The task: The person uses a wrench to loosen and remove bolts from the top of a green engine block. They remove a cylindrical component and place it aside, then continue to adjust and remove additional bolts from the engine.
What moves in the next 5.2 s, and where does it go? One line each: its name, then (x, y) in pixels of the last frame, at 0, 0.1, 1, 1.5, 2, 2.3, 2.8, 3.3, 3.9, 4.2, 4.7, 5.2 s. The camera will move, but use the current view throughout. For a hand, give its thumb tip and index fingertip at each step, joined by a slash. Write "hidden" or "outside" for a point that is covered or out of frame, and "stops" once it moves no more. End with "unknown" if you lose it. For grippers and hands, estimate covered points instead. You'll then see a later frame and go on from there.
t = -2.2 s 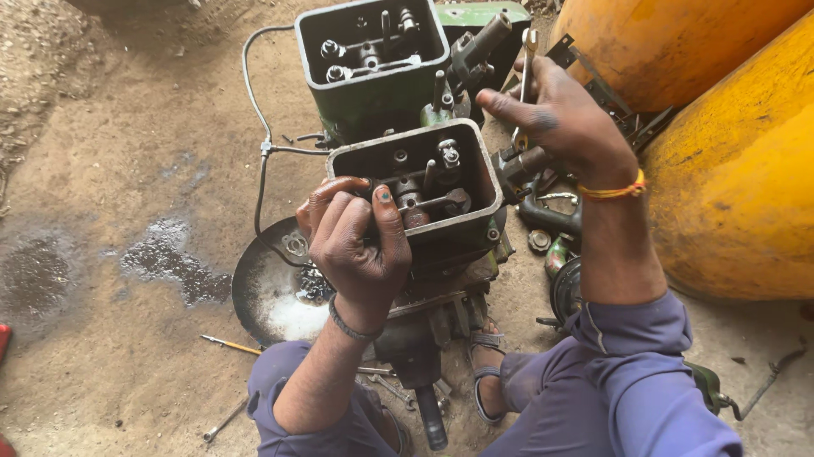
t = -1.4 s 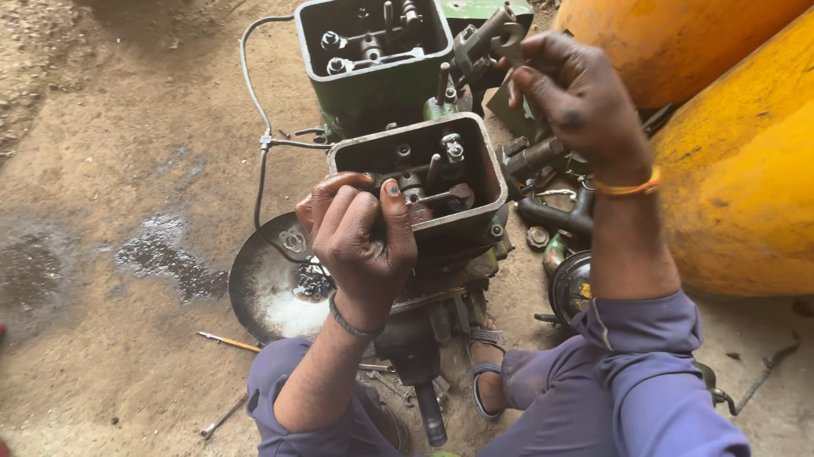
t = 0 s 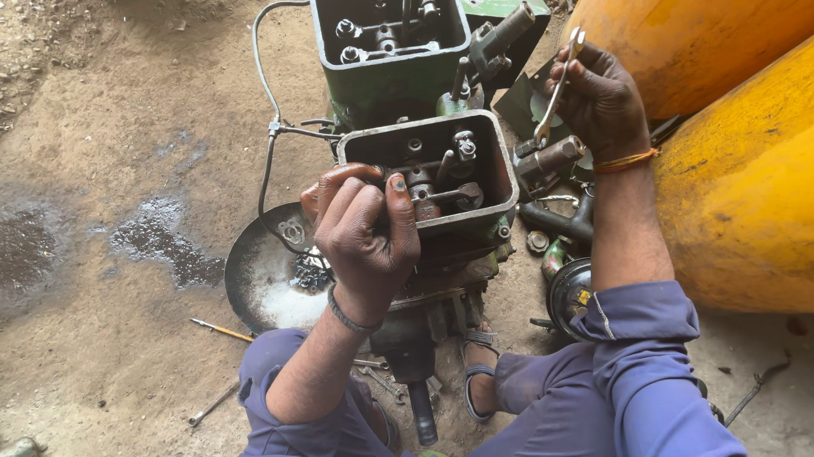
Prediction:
steel open-ended wrench: (560, 86) (561, 84) (554, 80) (551, 76) (568, 68) (544, 84) (545, 95) (549, 95) (550, 94) (557, 80) (557, 85) (550, 88)
right hand: (576, 63)/(568, 53) (578, 61)/(571, 52) (573, 57)/(557, 52) (538, 67)/(531, 68) (591, 10)/(576, 28) (552, 46)/(542, 69) (551, 57)/(543, 75) (560, 58)/(547, 76) (562, 54)/(551, 75) (574, 40)/(560, 61) (571, 51)/(561, 67) (562, 54)/(550, 74)

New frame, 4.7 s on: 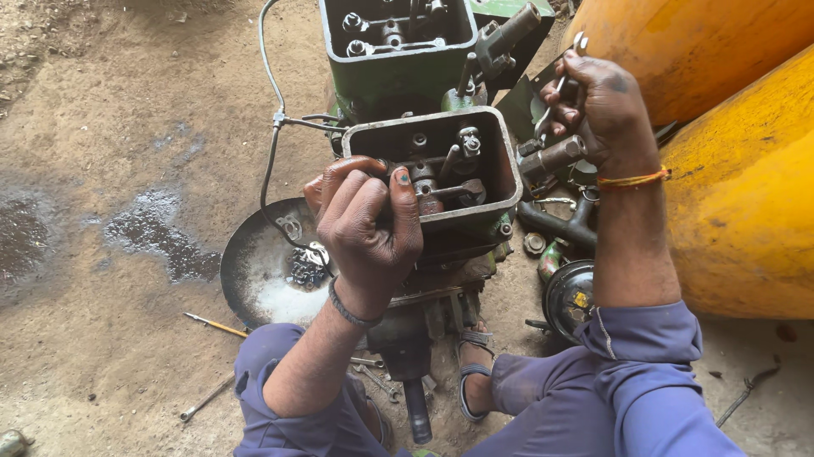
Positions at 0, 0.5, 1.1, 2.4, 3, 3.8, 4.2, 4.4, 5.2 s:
steel open-ended wrench: (560, 86) (553, 89) (572, 80) (555, 104) (595, 75) (562, 89) (547, 83) (551, 86) (567, 116)
right hand: (575, 52)/(564, 68) (567, 54)/(554, 75) (587, 39)/(571, 70) (558, 75)/(553, 86) (599, 44)/(586, 77) (564, 56)/(556, 82) (541, 69)/(537, 100) (543, 70)/(541, 98) (543, 130)/(566, 130)

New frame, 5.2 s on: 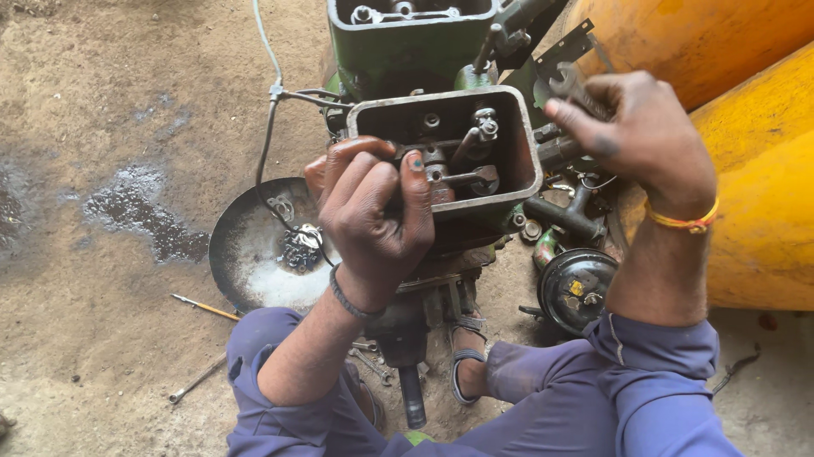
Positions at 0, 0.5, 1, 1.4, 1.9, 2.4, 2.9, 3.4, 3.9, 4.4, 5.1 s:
steel open-ended wrench: (582, 99) (578, 113) (581, 110) (582, 110) (600, 96) (585, 110) (581, 112) (579, 109) (584, 106) (583, 107) (646, 63)
right hand: (558, 113)/(579, 114) (559, 125)/(582, 116) (557, 123)/(575, 121) (555, 120)/(576, 118) (558, 121)/(580, 123) (562, 122)/(579, 122) (559, 127)/(578, 122) (559, 126)/(577, 119) (560, 126)/(575, 116) (562, 123)/(572, 115) (606, 91)/(611, 85)

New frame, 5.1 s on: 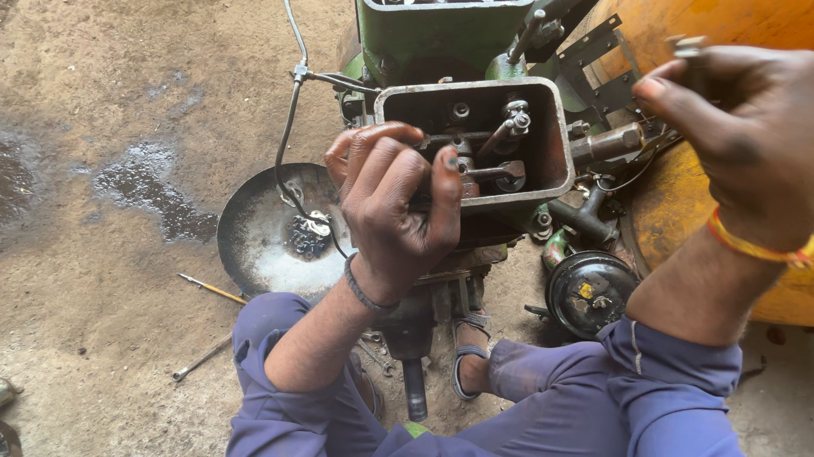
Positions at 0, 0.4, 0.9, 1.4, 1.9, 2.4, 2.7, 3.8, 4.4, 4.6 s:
steel open-ended wrench: (693, 61) (648, 195) (691, 148) (622, 97) (622, 96) (734, 68) outside (463, 273) (477, 270) (493, 291)
small steel nut: (579, 128) (579, 128) hidden hidden hidden (648, 102) (685, 186) hidden hidden hidden
left hand: (447, 153)/(433, 180) (537, 263)/(557, 223) (511, 205)/(489, 195) (470, 164)/(444, 158) (469, 165)/(444, 161) (466, 162)/(444, 159) (461, 161)/(434, 160) (387, 279)/(400, 288) (332, 278)/(334, 276) (331, 278)/(331, 275)
right hand: (647, 88)/(652, 82) (558, 246)/(549, 221) (574, 157)/(579, 134) (586, 135)/(590, 125) (589, 129)/(593, 119) (672, 101)/(672, 94) (690, 185)/(679, 169) (428, 290)/(431, 266) (436, 234)/(456, 191) (460, 261)/(476, 220)

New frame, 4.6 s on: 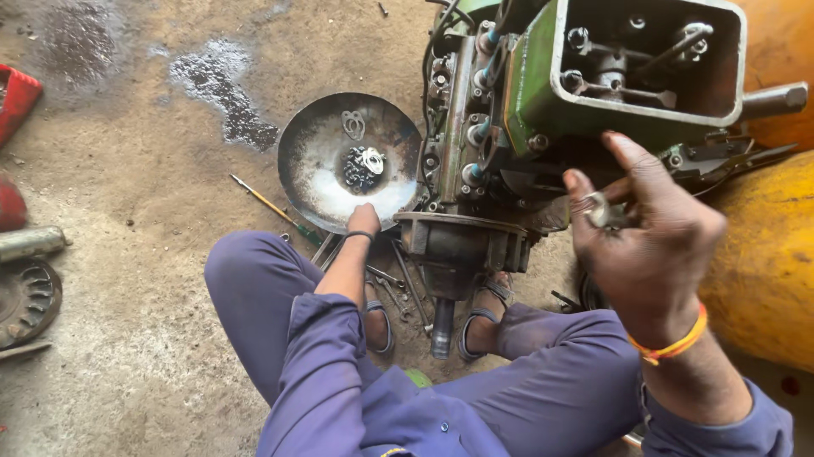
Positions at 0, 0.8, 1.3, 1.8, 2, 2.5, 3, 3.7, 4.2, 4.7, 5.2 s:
steel open-ended wrench: (603, 212) (670, 160) outside (751, 106) (792, 96) outside (797, 112) (752, 102) (729, 130) hidden hidden
cylindrical metal fuel injector: (769, 102) (769, 102) (769, 102) (731, 110) (754, 111) (794, 111) (760, 115) (731, 113) (737, 112) (738, 108) (760, 107)
left hand: (375, 213)/(375, 210) (343, 67)/(334, 66) (508, 90)/(444, 23) (552, 124)/(489, 49) (534, 127)/(474, 54) (533, 125)/(474, 53) (543, 124)/(481, 54) (543, 126)/(482, 55) (531, 137)/(479, 64) (524, 139)/(462, 72) (518, 140)/(456, 72)
right hand: (574, 178)/(611, 136) (661, 131)/(661, 137) (774, 85)/(756, 99) (740, 59)/(701, 113) (776, 58)/(752, 65) outside/(758, 107) (786, 74)/(741, 126) (721, 76)/(699, 127) (708, 102)/(699, 116) (678, 103)/(652, 125) (691, 92)/(674, 102)

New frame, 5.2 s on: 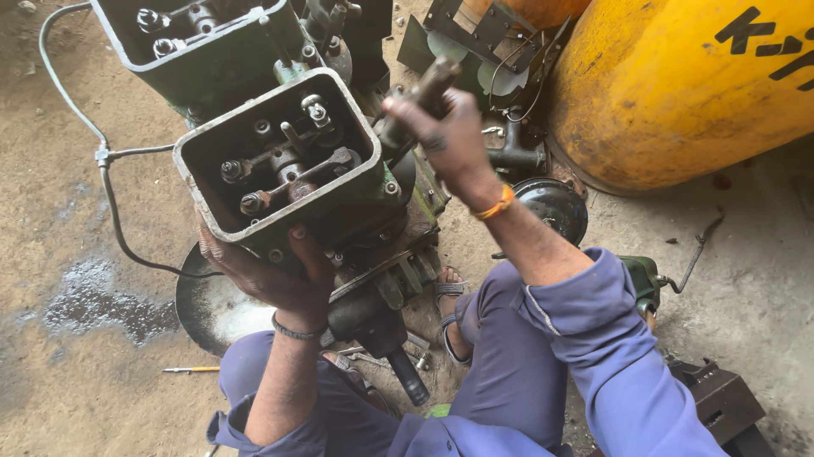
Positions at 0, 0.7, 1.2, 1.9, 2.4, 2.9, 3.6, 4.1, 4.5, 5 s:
steel open-ended wrench: hidden (493, 163) (492, 186) hidden hidden hidden hidden hidden hidden hidden
cylindrical metal fuel injector: (417, 102) (520, 87) (527, 117) (501, 172) (498, 167) (495, 150) (490, 151) (489, 163) (435, 216) (404, 271)
left hand: (300, 225)/(204, 219) (304, 217)/(210, 207) (310, 215)/(213, 200) (313, 213)/(212, 198) (310, 231)/(216, 229) (452, 274)/(434, 239) (412, 261)/(420, 245) (438, 274)/(400, 231) (425, 275)/(384, 235) (394, 328)/(360, 288)
right hand: (391, 101)/(393, 110) (551, 47)/(516, 70) (561, 72)/(523, 99) (524, 147)/(485, 168) (526, 128)/(483, 149) (520, 105)/(493, 124) (518, 104)/(488, 142) (504, 134)/(475, 146) (438, 206)/(427, 189) (397, 277)/(383, 262)

